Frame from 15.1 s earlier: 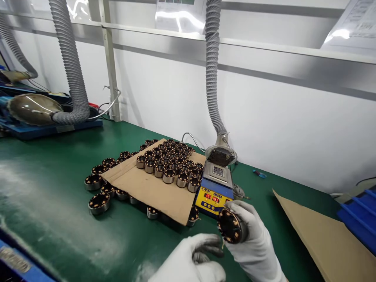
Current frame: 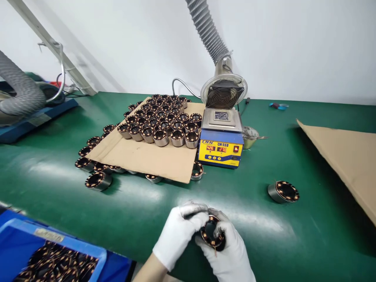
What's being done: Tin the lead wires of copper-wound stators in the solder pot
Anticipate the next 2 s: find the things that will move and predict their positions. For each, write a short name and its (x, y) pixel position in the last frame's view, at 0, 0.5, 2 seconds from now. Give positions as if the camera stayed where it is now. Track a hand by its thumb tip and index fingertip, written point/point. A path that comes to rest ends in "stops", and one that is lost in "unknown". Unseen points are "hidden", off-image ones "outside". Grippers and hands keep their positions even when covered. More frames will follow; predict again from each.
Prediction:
right hand: (198, 236)/(209, 231) (200, 234)/(212, 233) (202, 236)/(214, 210)

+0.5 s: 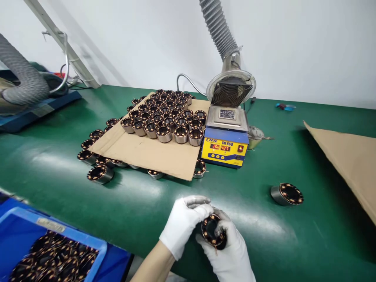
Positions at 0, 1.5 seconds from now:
right hand: (201, 232)/(213, 232) (202, 234)/(216, 209)

